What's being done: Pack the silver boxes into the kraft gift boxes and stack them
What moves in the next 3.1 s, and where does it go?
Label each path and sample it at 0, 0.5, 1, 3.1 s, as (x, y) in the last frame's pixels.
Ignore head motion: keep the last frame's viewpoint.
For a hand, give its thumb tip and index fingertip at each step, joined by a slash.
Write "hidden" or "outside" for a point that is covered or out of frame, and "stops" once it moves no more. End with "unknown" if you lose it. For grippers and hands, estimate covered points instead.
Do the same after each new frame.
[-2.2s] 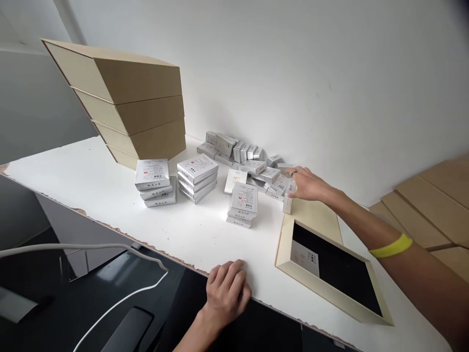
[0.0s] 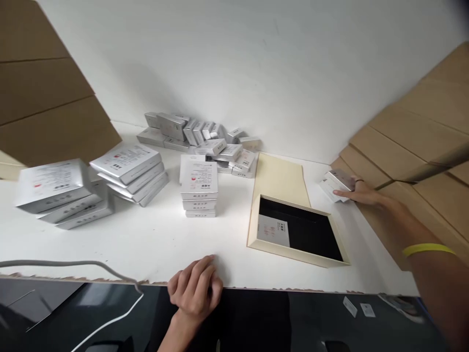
bunch of small silver boxes: hidden (335, 182) (317, 167) (169, 148)
left hand: (208, 268)/(215, 270) (209, 266)/(215, 269) (206, 275)/(214, 275) (255, 253)/(251, 239)

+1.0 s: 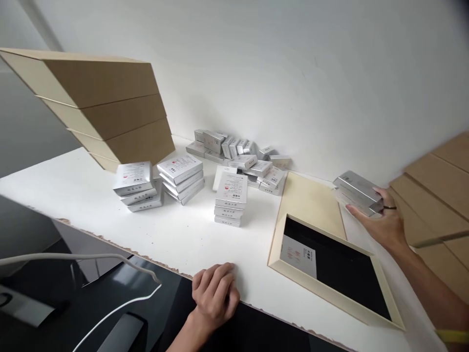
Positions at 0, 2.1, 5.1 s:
kraft gift box: (330, 262) hidden (344, 273)
bunch of small silver boxes: (358, 193) (210, 156) (210, 156)
silver box: (133, 177) (133, 177) (331, 251)
left hand: (226, 278)/(234, 280) (277, 270)/(274, 254) (336, 271)/(357, 244)

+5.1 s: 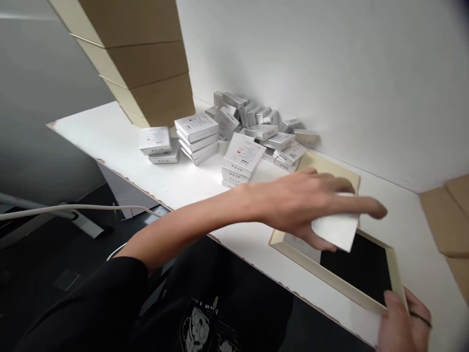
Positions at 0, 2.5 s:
kraft gift box: (344, 259) (330, 243)
silver box: (155, 140) (327, 232)
left hand: (337, 244)/(373, 224) (290, 248)/(311, 214)
right hand: (382, 285)/(391, 290) (385, 288)/(375, 277)

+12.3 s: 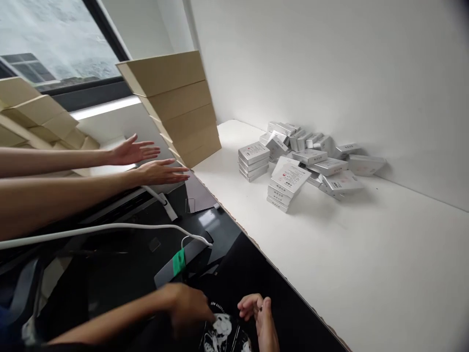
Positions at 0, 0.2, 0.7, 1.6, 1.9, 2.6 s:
stack of silver boxes: (287, 184) (287, 184) (288, 179) (318, 219) (309, 213) (305, 216)
right hand: (269, 297)/(245, 310) (324, 335)/(289, 326) (324, 330)/(291, 318) (320, 249)/(333, 200) (300, 219)/(308, 196) (299, 236)/(304, 209)

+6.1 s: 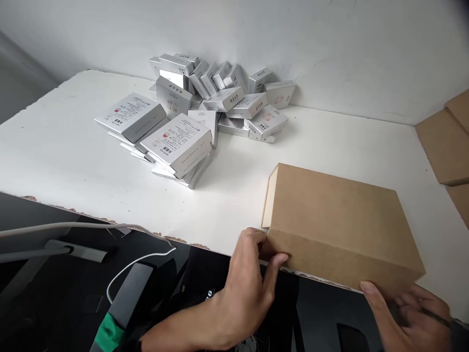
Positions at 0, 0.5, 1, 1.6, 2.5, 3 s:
kraft gift box: (341, 225) (335, 218) (336, 214) (336, 220) (345, 219) (340, 213)
silver box: (177, 142) (180, 140) (325, 199) (298, 211) hidden hidden
silver box: hidden hidden (179, 154) (179, 154) (290, 181) (290, 186)
left hand: (270, 249)/(270, 247) (188, 175)/(134, 154) (341, 234)/(369, 221) (244, 162)/(229, 145) (340, 241)/(329, 216) (357, 245)/(340, 213)

